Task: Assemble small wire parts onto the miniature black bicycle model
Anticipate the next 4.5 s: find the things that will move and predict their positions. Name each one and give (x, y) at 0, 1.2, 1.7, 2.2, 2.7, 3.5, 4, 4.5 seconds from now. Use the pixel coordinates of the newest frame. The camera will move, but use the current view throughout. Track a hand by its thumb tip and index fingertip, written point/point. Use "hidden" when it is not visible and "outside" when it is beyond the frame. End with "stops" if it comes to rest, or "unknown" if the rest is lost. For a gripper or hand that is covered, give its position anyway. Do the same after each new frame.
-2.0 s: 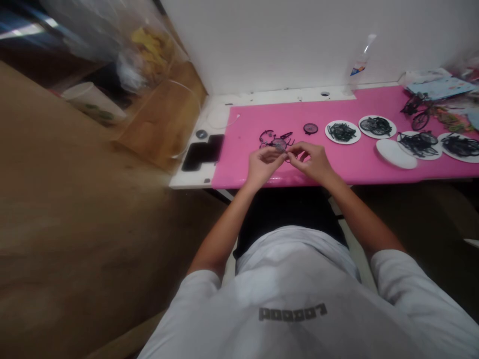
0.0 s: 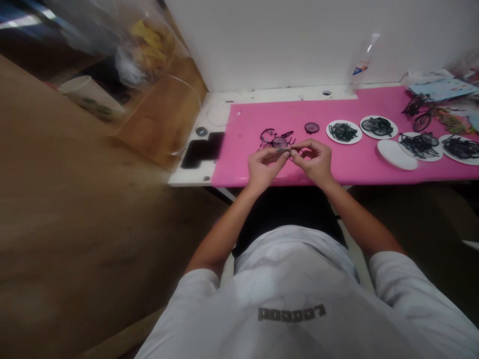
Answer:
left hand: (291, 154)/(286, 152) (290, 154)/(283, 150) (293, 157)/(285, 143) (291, 161)/(293, 152) (288, 160)/(290, 164) (289, 152)/(284, 164) (284, 147)/(287, 155) (284, 146)/(282, 156)
right hand: (289, 151)/(290, 148) (287, 158)/(285, 152) (288, 158)/(286, 155) (293, 159)/(288, 155) (288, 161)/(288, 157) (284, 163)/(285, 155) (284, 157)/(290, 156) (283, 156)/(291, 157)

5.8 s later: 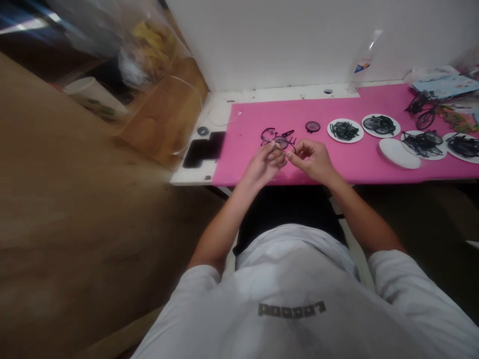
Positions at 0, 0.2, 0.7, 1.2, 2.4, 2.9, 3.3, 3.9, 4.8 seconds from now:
miniature black bicycle model: (277, 143) (277, 143) (277, 143) (277, 143) (272, 146) (272, 146) (269, 143) (264, 137) (278, 135)
thin black wire ring part: (289, 148) (290, 148) (289, 147) (292, 142) (314, 139) (315, 138) (303, 143) (293, 149) (291, 154)
left hand: (275, 130)/(281, 150) (274, 131)/(280, 151) (282, 135)/(283, 151) (288, 149)/(288, 149) (266, 154)/(262, 150) (265, 151)/(261, 154) unknown
right hand: (282, 155)/(294, 158) (282, 155)/(294, 158) (282, 153)/(294, 157) (285, 151)/(295, 153) (310, 141)/(313, 143) (310, 140)/(314, 143) (300, 147)/(303, 149) (293, 148)/(295, 156) (289, 151)/(289, 154)

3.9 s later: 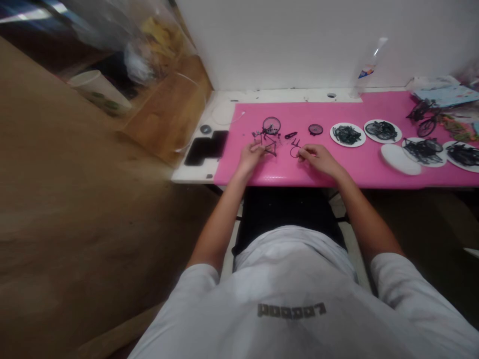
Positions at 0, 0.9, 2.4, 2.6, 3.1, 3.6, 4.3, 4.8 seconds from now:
miniature black bicycle model: (268, 139) (283, 137) (283, 148) (284, 148) (285, 148) (287, 150) (287, 150) (285, 147)
left hand: (265, 146)/(262, 142) (282, 146)/(277, 144) (290, 163)/(280, 156) (289, 163)/(281, 153) (290, 160)/(284, 153) (292, 162)/(286, 155) (290, 158)/(288, 153) (287, 154)/(285, 153)
right hand: (296, 150)/(298, 159) (292, 153)/(292, 156) (292, 157)/(291, 158) (292, 157)/(291, 158) (291, 153)/(292, 155) (290, 155)/(291, 157) (291, 150)/(293, 159) (307, 140)/(308, 149)

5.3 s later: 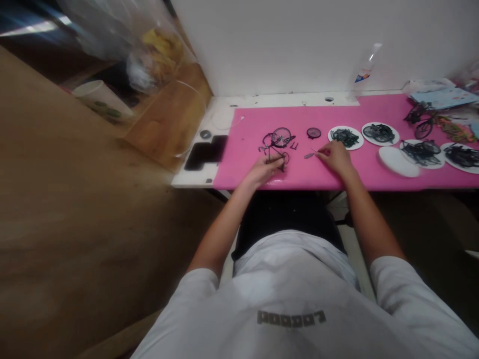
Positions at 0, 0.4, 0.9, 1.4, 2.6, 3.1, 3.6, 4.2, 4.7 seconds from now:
thin black wire ring part: (284, 159) (281, 158) (274, 156) (269, 156) hidden hidden hidden hidden hidden
small thin screwdriver: (320, 152) (321, 149) (309, 148) (292, 158) stops
left hand: (287, 161)/(285, 157) (286, 162)/(285, 155) (280, 158)/(277, 154) (277, 158)/(275, 155) (280, 160)/(279, 154) stops
right hand: (317, 153)/(318, 153) (319, 149)/(319, 150) (306, 149)/(306, 148) (290, 159)/(287, 157) (290, 162)/(285, 160) stops

